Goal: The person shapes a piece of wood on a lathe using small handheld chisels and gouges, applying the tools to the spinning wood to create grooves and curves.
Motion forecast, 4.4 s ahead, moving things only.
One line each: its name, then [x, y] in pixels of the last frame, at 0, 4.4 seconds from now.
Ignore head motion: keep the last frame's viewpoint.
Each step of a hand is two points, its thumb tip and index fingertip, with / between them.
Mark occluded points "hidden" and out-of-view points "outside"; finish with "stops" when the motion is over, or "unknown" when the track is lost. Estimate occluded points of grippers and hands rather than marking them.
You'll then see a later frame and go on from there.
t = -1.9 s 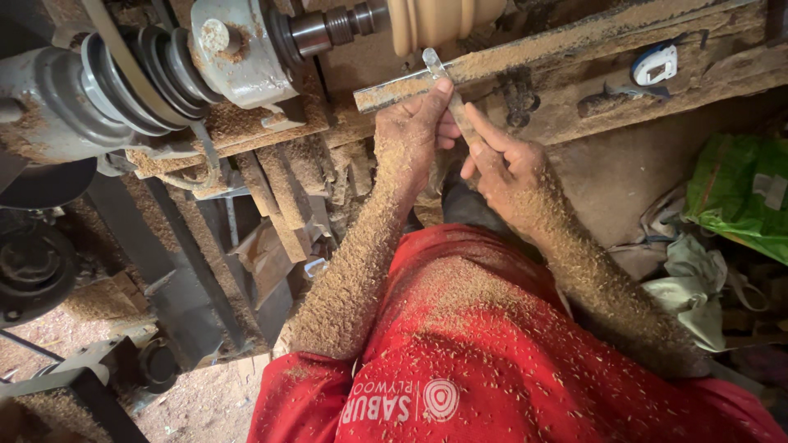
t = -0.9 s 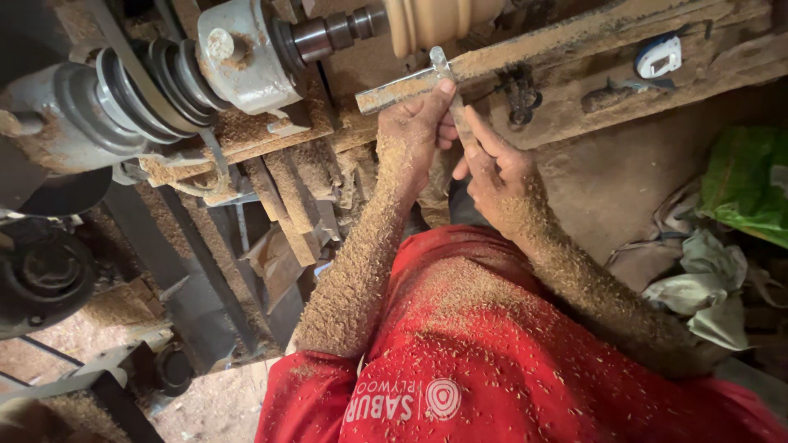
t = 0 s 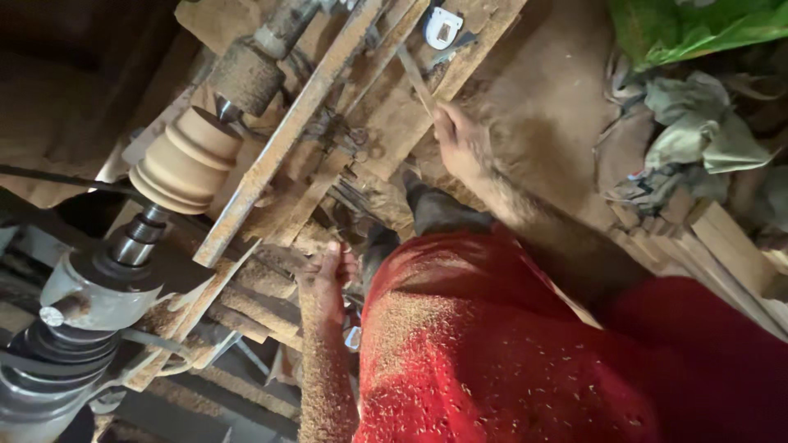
right hand: [438, 114]/[437, 104] [275, 114]/[308, 111]

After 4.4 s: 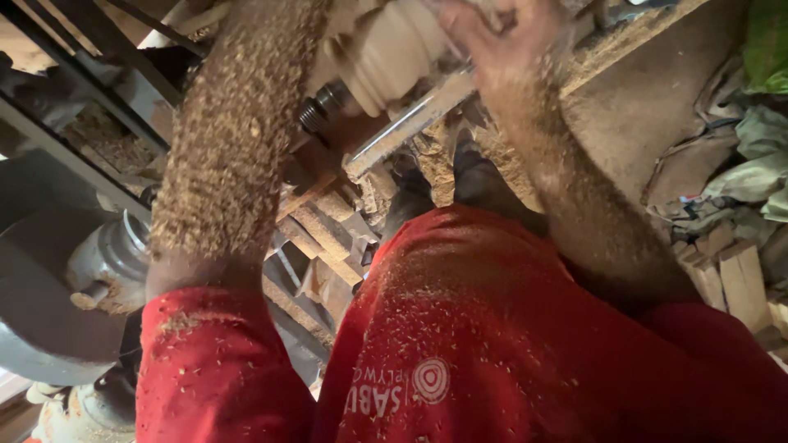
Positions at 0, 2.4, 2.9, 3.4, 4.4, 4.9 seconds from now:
piece of sandpaper: [449, 27] hidden [441, 27] [427, 12] hidden hidden
right hand: [448, 9]/[481, 19] [446, 50]/[446, 25] [425, 32]/[449, 40] [432, 10]/outside outside outside

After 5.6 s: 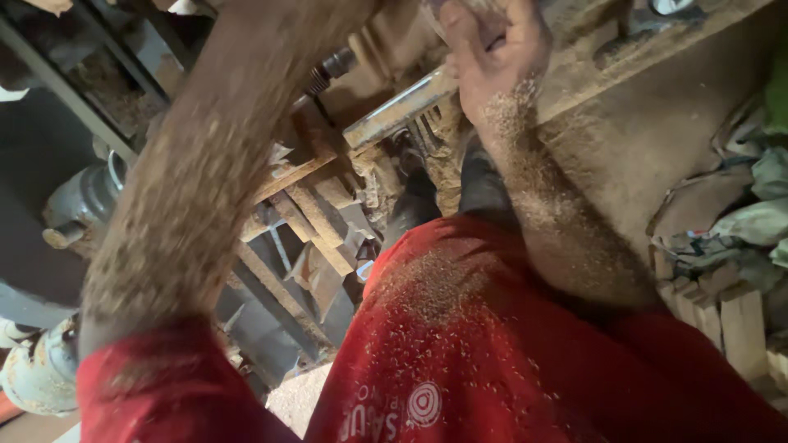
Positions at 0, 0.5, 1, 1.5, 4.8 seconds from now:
piece of sandpaper: [436, 17] [402, 34] [403, 38] [442, 18] [408, 36]
left hand: [345, 50]/[347, 26] [343, 51]/[346, 28] [344, 58]/[347, 36] [371, 59]/[377, 38] [347, 60]/[350, 45]
right hand: [455, 14]/outside [431, 57]/[436, 24] [413, 74]/[419, 37] [445, 37]/[452, 0] [436, 59]/[434, 38]

